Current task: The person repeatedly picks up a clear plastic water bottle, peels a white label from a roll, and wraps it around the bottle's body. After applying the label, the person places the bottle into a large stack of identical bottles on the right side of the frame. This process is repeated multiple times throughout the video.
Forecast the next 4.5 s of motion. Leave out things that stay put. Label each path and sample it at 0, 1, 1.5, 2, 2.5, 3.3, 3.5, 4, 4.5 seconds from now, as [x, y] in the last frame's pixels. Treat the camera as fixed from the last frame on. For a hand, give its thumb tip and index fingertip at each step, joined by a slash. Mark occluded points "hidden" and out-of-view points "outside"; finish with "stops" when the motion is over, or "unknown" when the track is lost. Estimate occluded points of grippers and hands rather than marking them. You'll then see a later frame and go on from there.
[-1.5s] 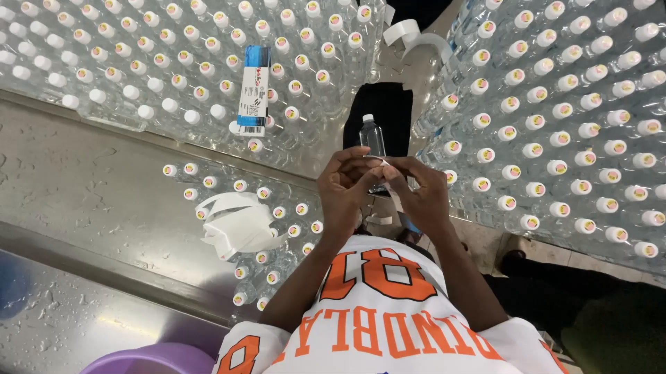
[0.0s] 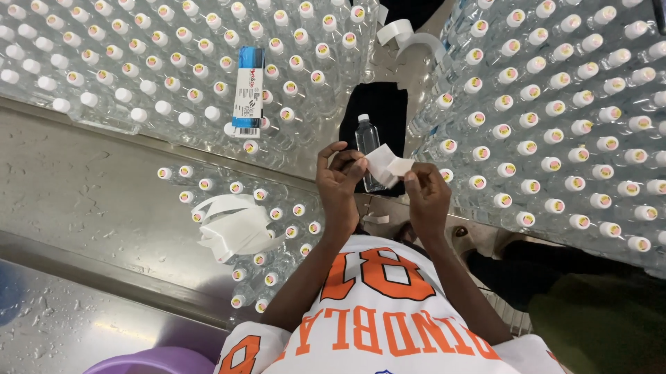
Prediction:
clear plastic water bottle: [369, 152] [369, 152] [369, 152] [369, 152] [369, 152] [369, 152] [369, 152] [351, 154] [359, 151]
blue and white bottle label: [383, 166] [397, 173] [382, 189] [378, 193] [376, 158] [339, 170] [301, 165] [297, 182] [317, 178]
white backing paper strip: [386, 167] [398, 172] [382, 189] [247, 209] [236, 228] stops
left hand: [362, 159]/[342, 145] [409, 187]/[398, 153] [371, 173]/[379, 172] [205, 214]/[214, 212] [299, 201]/[291, 183] [329, 170]/[322, 160] [293, 165]/[285, 159] [287, 181]/[283, 175] [307, 180]/[301, 170]
right hand: [413, 169]/[408, 175] [400, 171]/[398, 165] [383, 181]/[381, 174] [429, 182]/[422, 177] [396, 157]/[389, 154] [404, 187]/[397, 177] [388, 188]/[387, 179] [345, 166]/[369, 146] [360, 166]/[381, 144]

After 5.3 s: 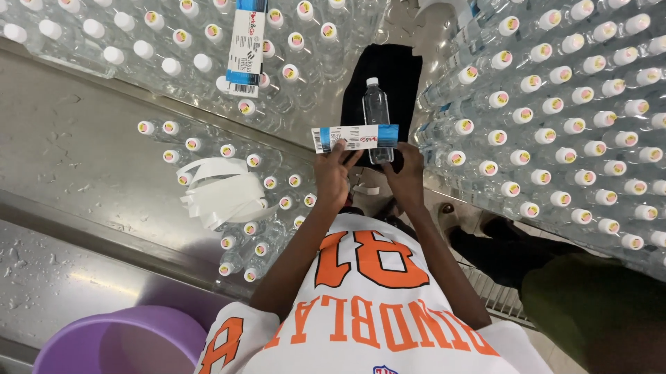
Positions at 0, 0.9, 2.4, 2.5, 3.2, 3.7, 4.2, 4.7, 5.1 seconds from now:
clear plastic water bottle: [377, 119] [377, 119] [377, 119] [377, 119] [377, 119] [378, 120] [360, 124] [362, 137] [351, 139]
blue and white bottle label: [355, 137] [379, 144] [372, 145] [373, 146] [372, 145] [374, 143] [383, 146] [397, 138] [374, 140]
left hand: [342, 142]/[339, 137] [369, 159]/[369, 162] [362, 147]/[359, 147] [364, 146]/[360, 146] [367, 144]/[363, 150] [365, 146]/[361, 148] [356, 114]/[313, 100] [349, 114]/[332, 111] [358, 118]/[335, 112]
right hand: [387, 160]/[397, 143] [395, 138]/[395, 142] [393, 142]/[396, 144] [393, 142]/[396, 143] [389, 141]/[391, 141] [370, 150]/[400, 145] [373, 168]/[425, 130] [366, 169]/[384, 144] [367, 155]/[378, 124]

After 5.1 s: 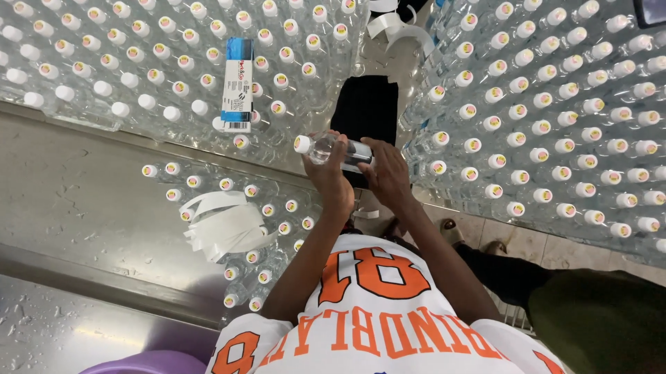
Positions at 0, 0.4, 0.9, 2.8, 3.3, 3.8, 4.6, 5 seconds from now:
clear plastic water bottle: [338, 153] [361, 150] [434, 149] hidden hidden hidden hidden hidden
clear plastic water bottle: [338, 52] [338, 52] [338, 52] hidden [343, 55] [371, 108] [347, 151] [354, 146]
blue and white bottle label: [361, 154] [370, 148] [384, 140] hidden hidden hidden hidden hidden
left hand: [343, 135]/[322, 132] [394, 151]/[361, 126] [391, 166]/[382, 144] unknown
right hand: [356, 168]/[364, 141] [359, 180]/[380, 131] [407, 158]/[444, 132] [382, 72]/[382, 52] [333, 67]/[350, 43] [363, 110]/[386, 89] [341, 151]/[358, 137] [353, 144]/[371, 130]

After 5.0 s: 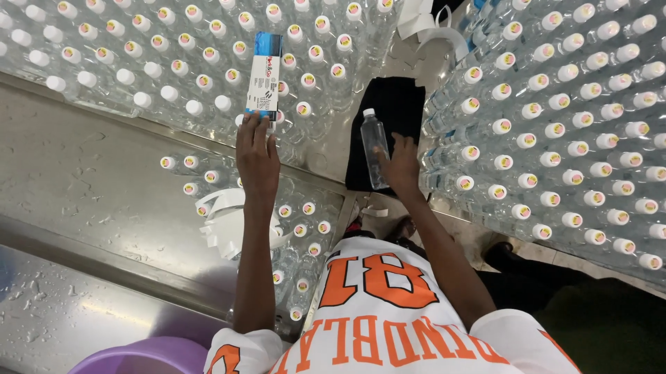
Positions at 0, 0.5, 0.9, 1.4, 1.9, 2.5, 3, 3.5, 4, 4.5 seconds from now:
blue and white bottle label: [264, 79] [266, 82] [266, 88] [363, 157] [400, 175] [417, 188] [449, 166] [425, 185] [423, 199] [433, 202]
white backing paper strip: hidden hidden hidden [363, 156] [398, 173] [415, 186] [447, 165] [422, 184] [420, 197] [429, 200]
left hand: [274, 135]/[267, 117] [273, 131]/[270, 120] [268, 135]/[265, 132] [324, 164]/[314, 151] [385, 186]/[375, 172] [405, 185]/[395, 176] [411, 198]/[396, 173] [411, 196]/[399, 177] [408, 197]/[397, 186] [422, 206]/[417, 185]
right hand: [376, 148]/[395, 134] [375, 152]/[395, 135] [379, 167]/[390, 154] [393, 183]/[382, 170] [395, 188]/[404, 167] [413, 195]/[419, 173] [491, 156]/[502, 149] [415, 198]/[425, 176] [420, 205]/[421, 188] [424, 209]/[439, 186]

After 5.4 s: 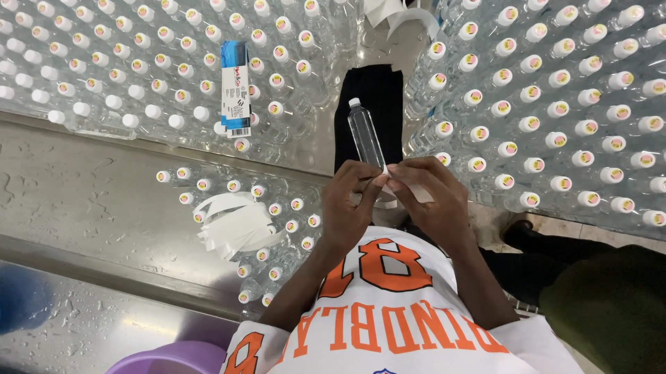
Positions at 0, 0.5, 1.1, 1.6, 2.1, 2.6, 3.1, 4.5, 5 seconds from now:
blue and white bottle label: [393, 185] [398, 185] [397, 183] [395, 183] [397, 181] [370, 174] [384, 162] [351, 183] [332, 175]
white backing paper strip: [393, 185] [397, 185] [397, 183] [395, 182] [398, 180] [374, 172] [389, 159] [367, 176] [349, 156]
left hand: [386, 177]/[384, 173] [387, 177]/[383, 170] [388, 174]/[386, 168] [393, 181]/[396, 169] [389, 176]/[389, 167] [370, 165]/[354, 141] [373, 182]/[367, 158] [340, 179]/[345, 157] [284, 167]/[282, 152]
right hand: [391, 180]/[392, 166] [392, 179]/[396, 162] [396, 170]/[394, 161] [398, 171]/[398, 166] [418, 166]/[416, 169] [410, 166]/[406, 160] [402, 164]/[397, 164] [356, 177]/[353, 178] [376, 175]/[371, 176]

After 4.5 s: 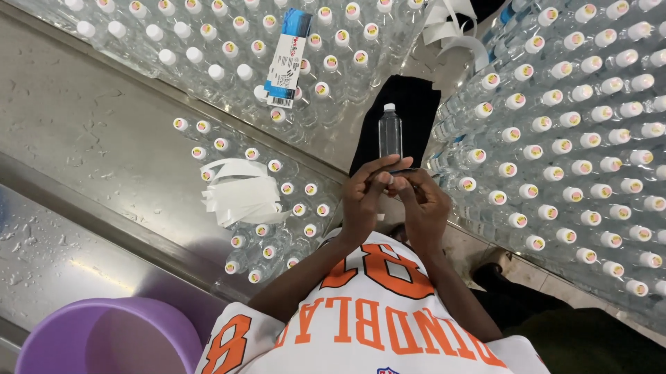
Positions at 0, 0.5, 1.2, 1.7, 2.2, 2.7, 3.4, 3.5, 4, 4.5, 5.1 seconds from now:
clear plastic water bottle: [390, 141] [390, 141] [390, 141] [390, 141] [390, 141] [390, 141] [390, 141] [390, 141] [390, 141] [389, 139] [365, 151]
blue and white bottle label: [393, 180] [373, 168] [417, 152] [402, 150] [395, 166] [389, 166] [391, 166] [391, 166] [390, 166] [396, 161] [397, 167]
white backing paper strip: [391, 180] [377, 156] [239, 198] stops
left hand: [386, 173]/[396, 154] [324, 148]/[326, 133] [280, 182]/[276, 170] [389, 165]/[378, 147] [374, 164]/[372, 163] [374, 168]/[370, 169] [375, 168]/[370, 166] [375, 168]/[370, 167] [382, 169]/[377, 173] [384, 167]/[378, 166] [371, 127]/[353, 125]
right hand: [399, 176]/[394, 176] [421, 179]/[412, 179] [447, 160]/[438, 160] [424, 160]/[396, 152] [407, 180]/[407, 174] [412, 165]/[419, 164] [414, 163]/[412, 167] [414, 163]/[411, 168] [408, 163]/[408, 167] [393, 166]/[416, 163] [396, 186]/[430, 164]

